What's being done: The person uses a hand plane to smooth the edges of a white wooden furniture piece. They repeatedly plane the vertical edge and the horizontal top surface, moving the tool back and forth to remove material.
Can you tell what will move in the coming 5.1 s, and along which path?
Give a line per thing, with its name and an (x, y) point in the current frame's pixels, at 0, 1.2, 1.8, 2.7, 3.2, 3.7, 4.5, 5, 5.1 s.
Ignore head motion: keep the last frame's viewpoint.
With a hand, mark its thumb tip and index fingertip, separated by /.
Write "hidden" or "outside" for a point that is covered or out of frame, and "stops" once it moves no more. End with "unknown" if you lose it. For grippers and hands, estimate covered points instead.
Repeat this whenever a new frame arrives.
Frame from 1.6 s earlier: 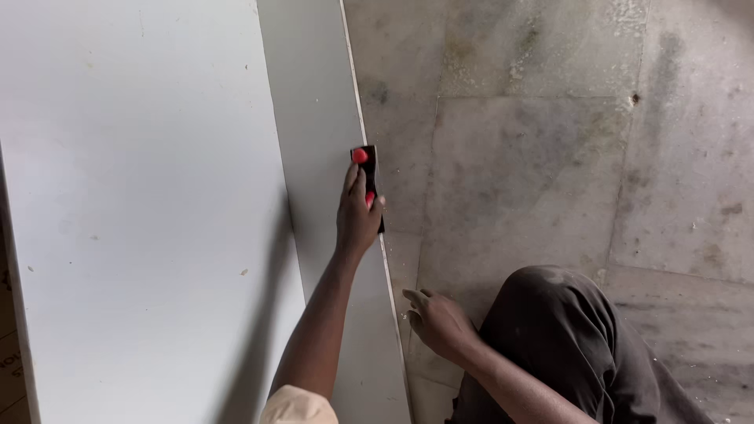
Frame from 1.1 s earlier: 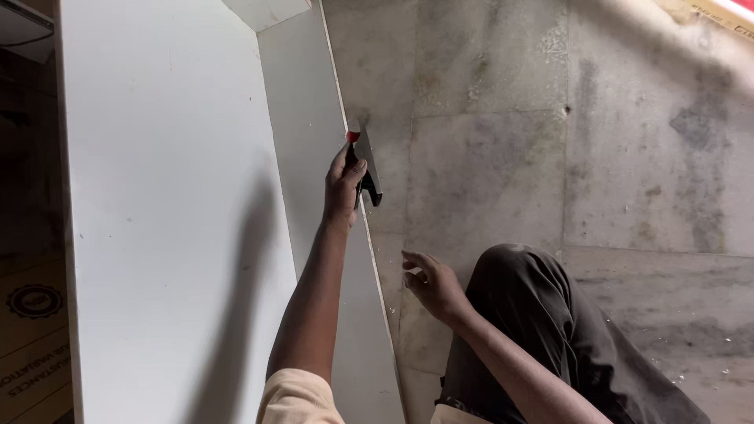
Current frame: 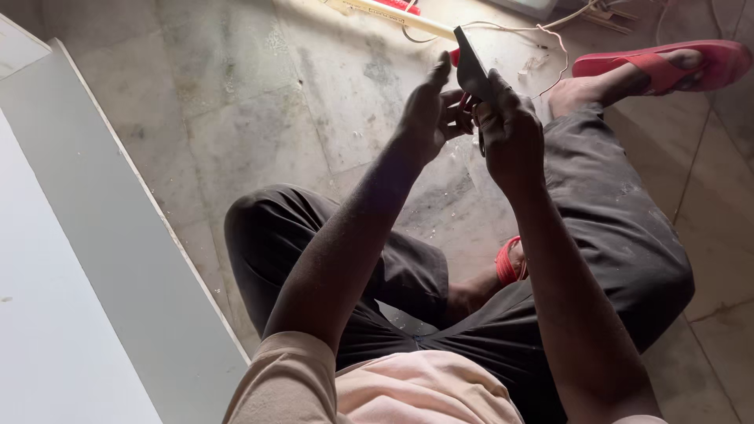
black hand plane with red knob and handle: (474, 82) outside outside (57, 93) outside outside outside outside outside
left hand: (442, 58)/(447, 70) outside outside (222, 346)/(187, 339) (225, 329)/(204, 325) (228, 335)/(190, 346) (125, 207)/(122, 222) outside outside
right hand: (484, 102)/(493, 68) outside (91, 9)/outside (38, 102)/(41, 87) outside outside outside outside outside

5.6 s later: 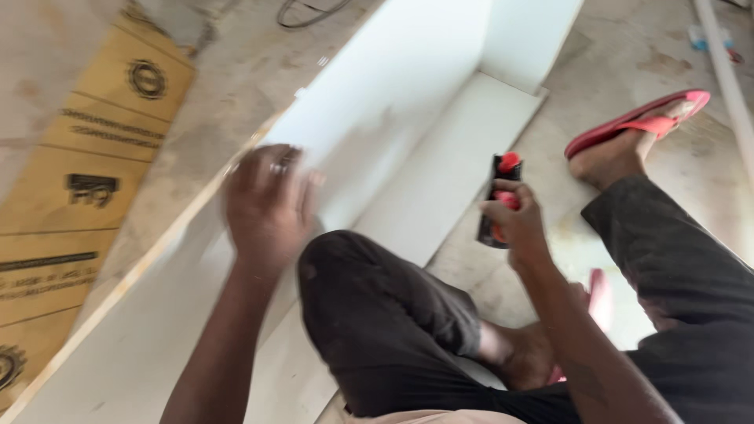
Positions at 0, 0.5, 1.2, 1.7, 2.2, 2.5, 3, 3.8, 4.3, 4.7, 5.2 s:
black hand plane with red knob and handle: (501, 203) (467, 218) (462, 206) (468, 197) (492, 163) (456, 209) (512, 145) (493, 164) (498, 149) (480, 183) (518, 121)
left hand: (318, 183)/(305, 157) (446, 268)/(465, 201) (436, 258)/(447, 208) (441, 238)/(456, 197) (466, 212)/(479, 166) (438, 243)/(451, 202) (484, 189)/(498, 152) (473, 199)/(483, 163) (476, 197)/(486, 161) (464, 219)/(471, 183) (498, 168)/(502, 136)
right hand: (484, 206)/(497, 182) (450, 223)/(484, 201) (439, 216)/(452, 190) (450, 202)/(462, 181) (473, 174)/(478, 160) (443, 211)/(448, 194) (494, 153)/(497, 145) (478, 165)/(479, 160) (481, 155)/(481, 146) (468, 187)/(470, 177) (499, 131)/(501, 125)

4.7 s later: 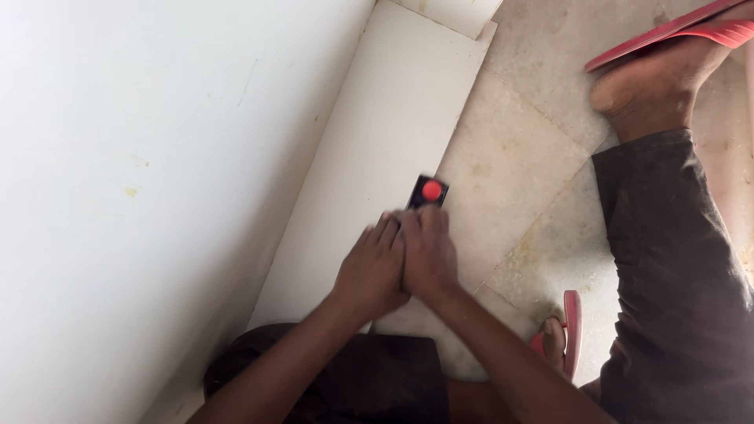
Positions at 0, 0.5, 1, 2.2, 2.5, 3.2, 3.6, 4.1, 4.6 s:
black hand plane with red knob and handle: (418, 218) (457, 103) (413, 235) (480, 80) (492, 50) (446, 168) (468, 114) (460, 142) (402, 257)
left hand: (406, 279)/(406, 222) (438, 182)/(437, 127) (407, 304)/(397, 241) (457, 137)/(461, 78) (466, 105)/(473, 46) (435, 205)/(442, 151) (443, 145)/(458, 106) (436, 166)/(453, 133) (384, 265)/(402, 237)
right hand: (402, 227)/(403, 210) (432, 124)/(433, 113) (390, 250)/(392, 230) (455, 101)/(513, 64) (468, 68)/(527, 26) (423, 198)/(476, 154) (442, 150)/(496, 105) (434, 173)/(489, 130) (382, 280)/(432, 232)

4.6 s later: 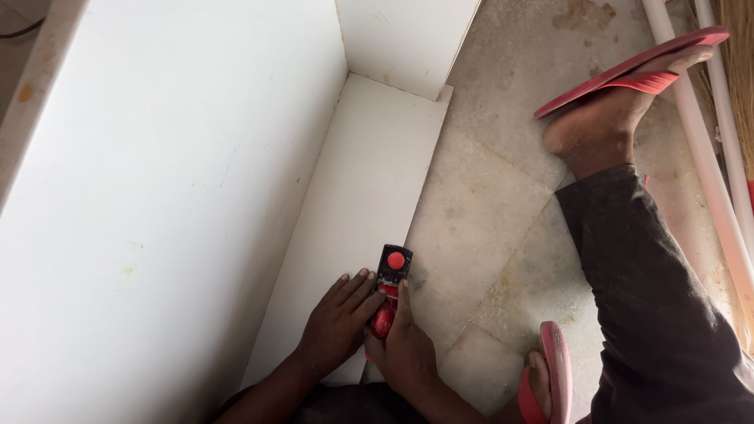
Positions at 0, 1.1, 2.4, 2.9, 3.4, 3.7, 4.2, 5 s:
black hand plane with red knob and handle: (385, 299) (427, 199) (428, 202) (402, 244) (413, 207) (396, 276) (420, 184) (422, 208)
left hand: (368, 309)/(383, 280) (409, 215)/(421, 190) (408, 318)/(389, 273) (387, 325)/(362, 272) (395, 239)/(402, 210) (382, 309)/(385, 277) (403, 224)/(408, 191) (405, 240)/(413, 208)
right hand: (368, 323)/(412, 274) (410, 230)/(451, 184) (416, 227)/(452, 175) (386, 267)/(427, 223) (396, 233)/(435, 191) (386, 303)/(420, 253) (407, 215)/(444, 171) (404, 234)/(446, 191)

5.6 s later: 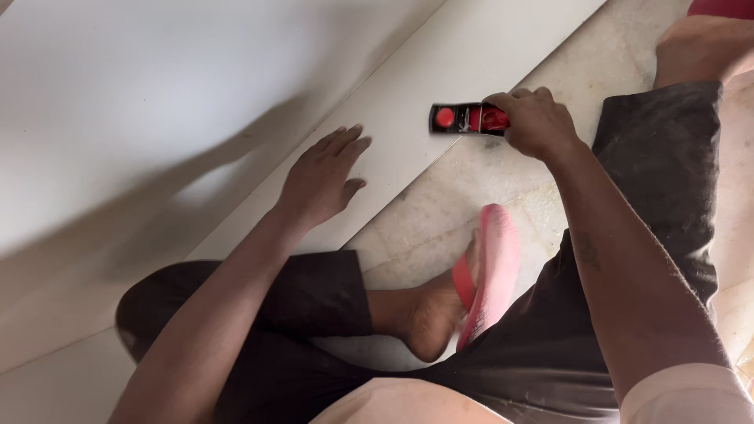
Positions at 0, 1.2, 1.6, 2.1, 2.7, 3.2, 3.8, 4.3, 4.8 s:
black hand plane with red knob and handle: (474, 119) (449, 146) (438, 159) (445, 148) (491, 97) (391, 206) (388, 211) (490, 99) (393, 202)
left hand: (366, 184)/(369, 139) (426, 188)/(424, 137) (422, 217)/(415, 151) (423, 187)/(420, 140) (475, 141)/(464, 93) (382, 234)/(376, 186) (382, 240)/(375, 193) (475, 139)/(464, 92) (386, 234)/(379, 186)
right hand: (509, 131)/(490, 99) (442, 131)/(451, 129) (440, 129)/(452, 127) (434, 130)/(447, 126) (481, 86)/(493, 86) (387, 186)/(400, 183) (387, 187)/(400, 178) (477, 86)/(489, 88) (385, 183)/(400, 175)

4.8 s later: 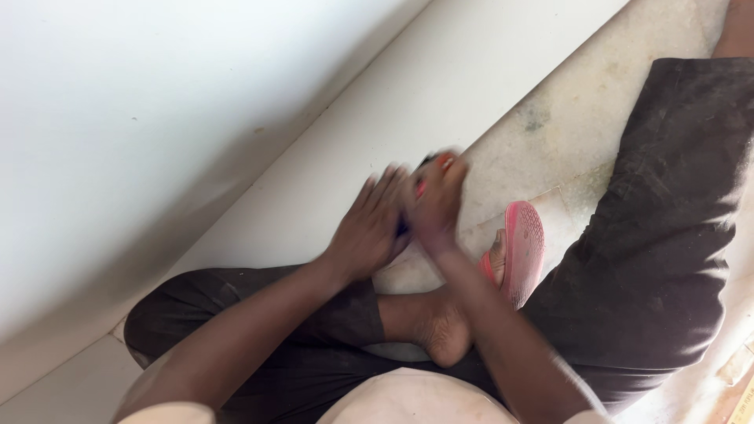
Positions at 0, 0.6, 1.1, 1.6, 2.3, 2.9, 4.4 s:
black hand plane with red knob and handle: (423, 196) (439, 191) (529, 91) (425, 215) (598, 182) (516, 177) (509, 110)
left hand: (416, 232)/(408, 177) (427, 226)/(422, 171) (505, 139)/(500, 80) (400, 252)/(397, 193) (415, 231)/(429, 192) (403, 325)/(378, 309) (486, 155)/(480, 80)
right hand: (413, 171)/(431, 163) (431, 164)/(454, 148) (515, 68)/(530, 71) (421, 188)/(433, 193) (639, 153)/(619, 155) (568, 131)/(568, 149) (500, 85)/(512, 88)

